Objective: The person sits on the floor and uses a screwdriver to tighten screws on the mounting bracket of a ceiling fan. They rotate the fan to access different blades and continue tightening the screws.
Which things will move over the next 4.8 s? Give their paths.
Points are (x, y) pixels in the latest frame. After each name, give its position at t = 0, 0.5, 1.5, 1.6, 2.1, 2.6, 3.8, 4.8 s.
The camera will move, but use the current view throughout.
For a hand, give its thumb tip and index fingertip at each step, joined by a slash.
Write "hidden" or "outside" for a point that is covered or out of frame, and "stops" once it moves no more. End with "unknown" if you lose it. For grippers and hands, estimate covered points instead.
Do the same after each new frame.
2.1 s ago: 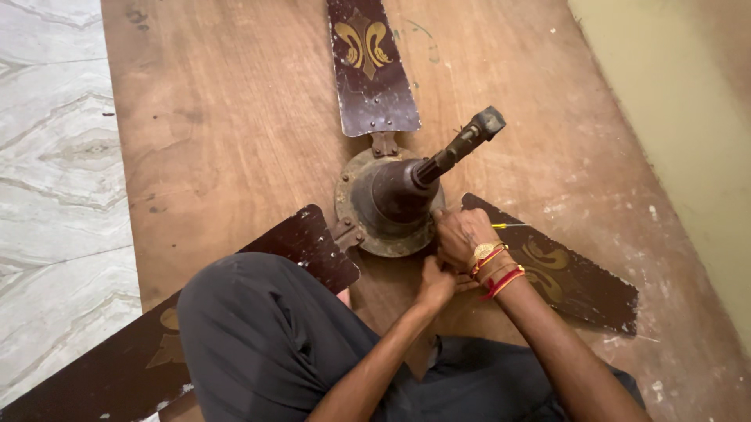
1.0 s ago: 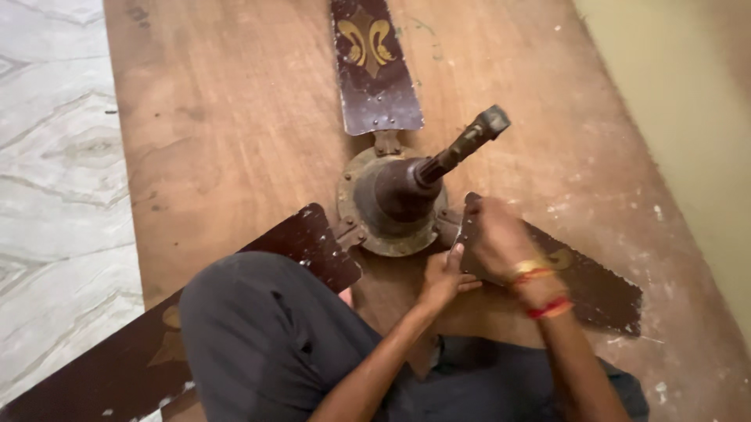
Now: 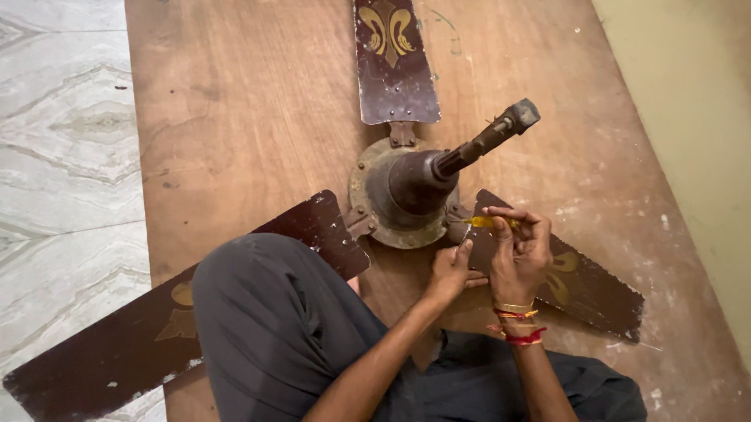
brown three-blade ceiling fan: (406, 191) (410, 190) (429, 186) (434, 189) (461, 197) (467, 201) (467, 189) (458, 185)
left hand: (467, 241)/(480, 252) (468, 240)/(480, 255) (460, 244)/(464, 268) (460, 249)/(461, 268) (462, 257)/(466, 270) (465, 245)/(473, 256) (463, 244)/(474, 254) (465, 241)/(475, 249)
right hand: (500, 218)/(510, 215) (483, 220)/(488, 200) (475, 207)/(494, 209) (477, 204)/(497, 208) (490, 204)/(510, 214) (480, 224)/(488, 226) (471, 219)/(492, 225) (493, 229)/(491, 217)

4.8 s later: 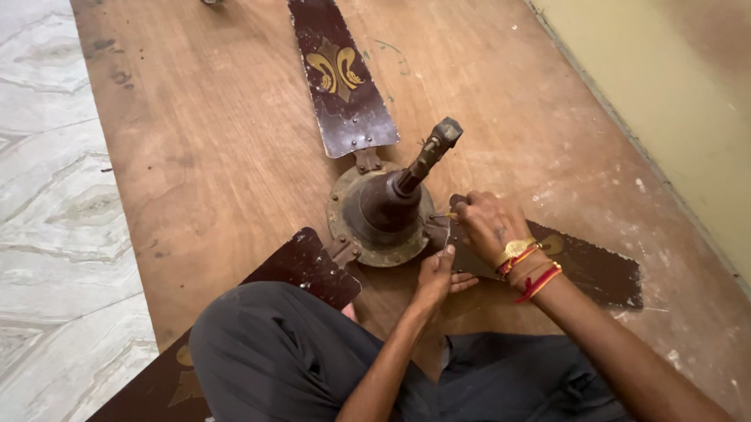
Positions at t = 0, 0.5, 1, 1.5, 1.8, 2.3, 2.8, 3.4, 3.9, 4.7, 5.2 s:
yellow screwdriver: (453, 216) hidden hidden hidden hidden (511, 300) (543, 317) (557, 279) (556, 286) (539, 304) (539, 304)
brown three-blade ceiling fan: (381, 212) (369, 210) (367, 213) (380, 220) (397, 255) (555, 253) (555, 253) (509, 210) (497, 206) (469, 204) (453, 197)
left hand: (449, 244)/(463, 248) (448, 245)/(466, 254) (448, 246)/(460, 251) (445, 248)/(452, 251) (428, 271)/(442, 278) (438, 294)/(440, 297) (450, 240)/(426, 213) (446, 181)/(445, 152) (447, 178)/(447, 148) (447, 178)/(443, 150) (440, 174)/(433, 143)
right hand: (468, 227)/(463, 217) (458, 220)/(458, 217) (454, 220)/(456, 213) (443, 206)/(452, 206) (429, 245)/(438, 243) (480, 291)/(480, 285) (484, 307)/(491, 291) (498, 278)/(495, 249) (491, 280)/(496, 247) (478, 299)/(504, 249) (384, 290)/(381, 247)

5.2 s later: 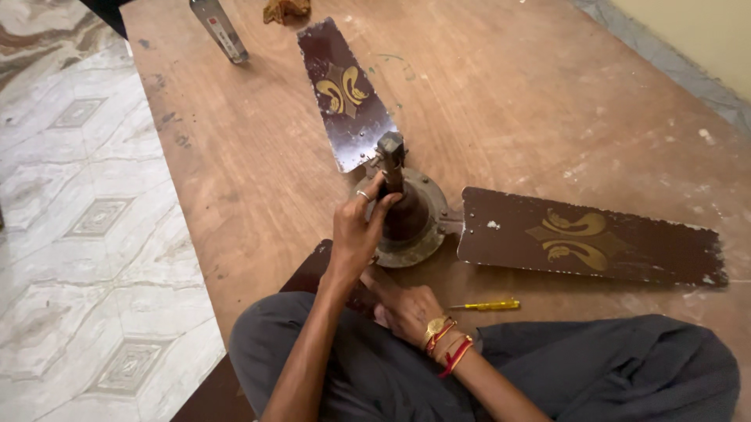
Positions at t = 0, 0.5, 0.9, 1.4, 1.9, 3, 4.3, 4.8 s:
left hand: (391, 197)/(381, 171) (397, 202)/(384, 180) (390, 204)/(378, 185) (395, 198)/(382, 178) (419, 281)/(418, 236) (435, 289)/(468, 252) (441, 307)/(429, 311) (436, 309)/(426, 317)
right hand: (379, 307)/(364, 269) (478, 255)/(479, 230) (403, 178)/(378, 146) (476, 286)/(494, 234) (479, 276)/(515, 222) (474, 307)/(476, 245) (469, 292)/(486, 252) (575, 216)/(520, 277)

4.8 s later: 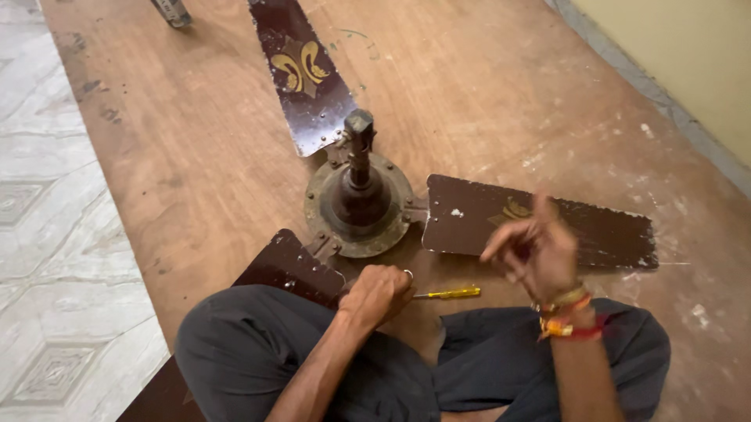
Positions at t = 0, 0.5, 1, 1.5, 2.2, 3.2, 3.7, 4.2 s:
yellow screwdriver: (449, 294) (449, 294) (444, 295) (428, 213) (423, 198) (391, 197) (394, 203) (406, 206)
left hand: (407, 290)/(397, 298) (405, 292)/(395, 298) (390, 287)/(391, 289) (358, 245)/(348, 251) (360, 157)/(361, 138) (356, 158)/(357, 140) (361, 160)/(361, 142) (355, 166)/(357, 146)
right hand: (551, 199)/(495, 258) (477, 233)/(465, 246) (454, 299)/(451, 283) (438, 216)/(441, 206) (432, 202)/(435, 181) (404, 198)/(405, 176) (412, 200)/(407, 184) (421, 203)/(419, 193)

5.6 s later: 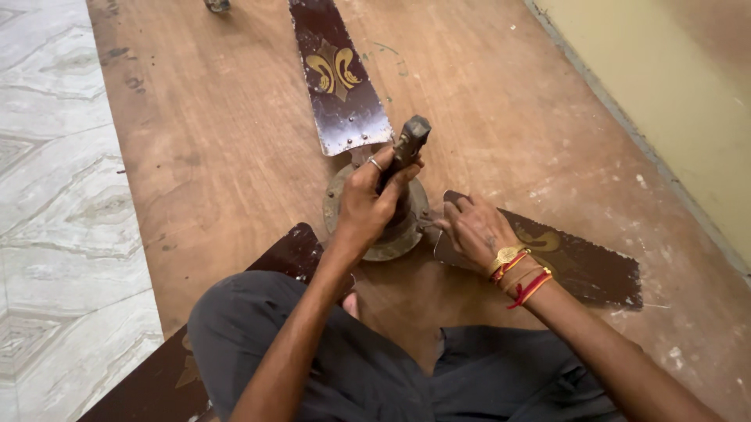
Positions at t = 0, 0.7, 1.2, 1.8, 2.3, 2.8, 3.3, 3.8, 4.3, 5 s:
brown three-blade ceiling fan: (378, 209) (380, 207) (379, 207) (378, 205) (376, 207) (375, 205) (367, 209) (363, 209) (358, 213) (358, 215)
left hand: (412, 169)/(413, 155) (408, 170)/(410, 149) (409, 169)/(411, 152) (412, 168)/(415, 152) (414, 167)/(414, 152) (412, 167)/(413, 152) (418, 175)/(416, 146) (409, 172)/(405, 147) (410, 173)/(405, 142) (406, 174)/(400, 144)
right hand: (443, 226)/(453, 216) (471, 238)/(459, 225) (461, 234)/(449, 217) (453, 229)/(451, 220) (455, 226)/(453, 218) (447, 224)/(448, 209) (447, 227)/(433, 219) (436, 238)/(441, 237) (440, 231)/(446, 216) (445, 222)/(444, 220)

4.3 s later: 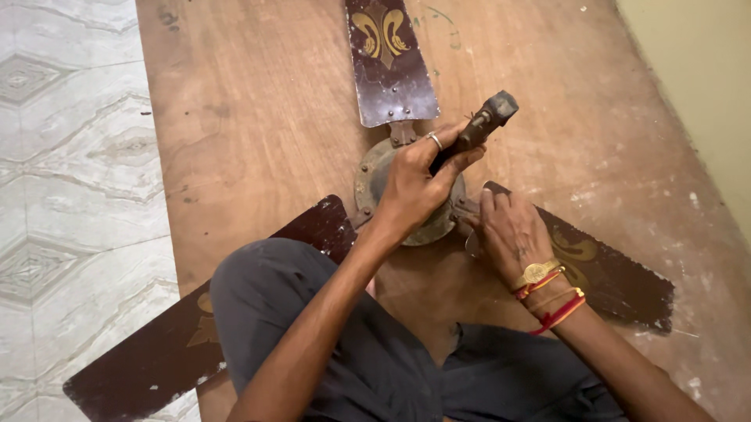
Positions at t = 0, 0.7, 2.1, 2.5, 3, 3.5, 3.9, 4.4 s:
right hand: (480, 221)/(488, 206) (488, 212)/(486, 209) (491, 228)/(478, 207) (486, 225)/(484, 202) (481, 233)/(473, 204) (495, 229)/(485, 212) (494, 206)/(495, 198) (489, 205)/(491, 199)

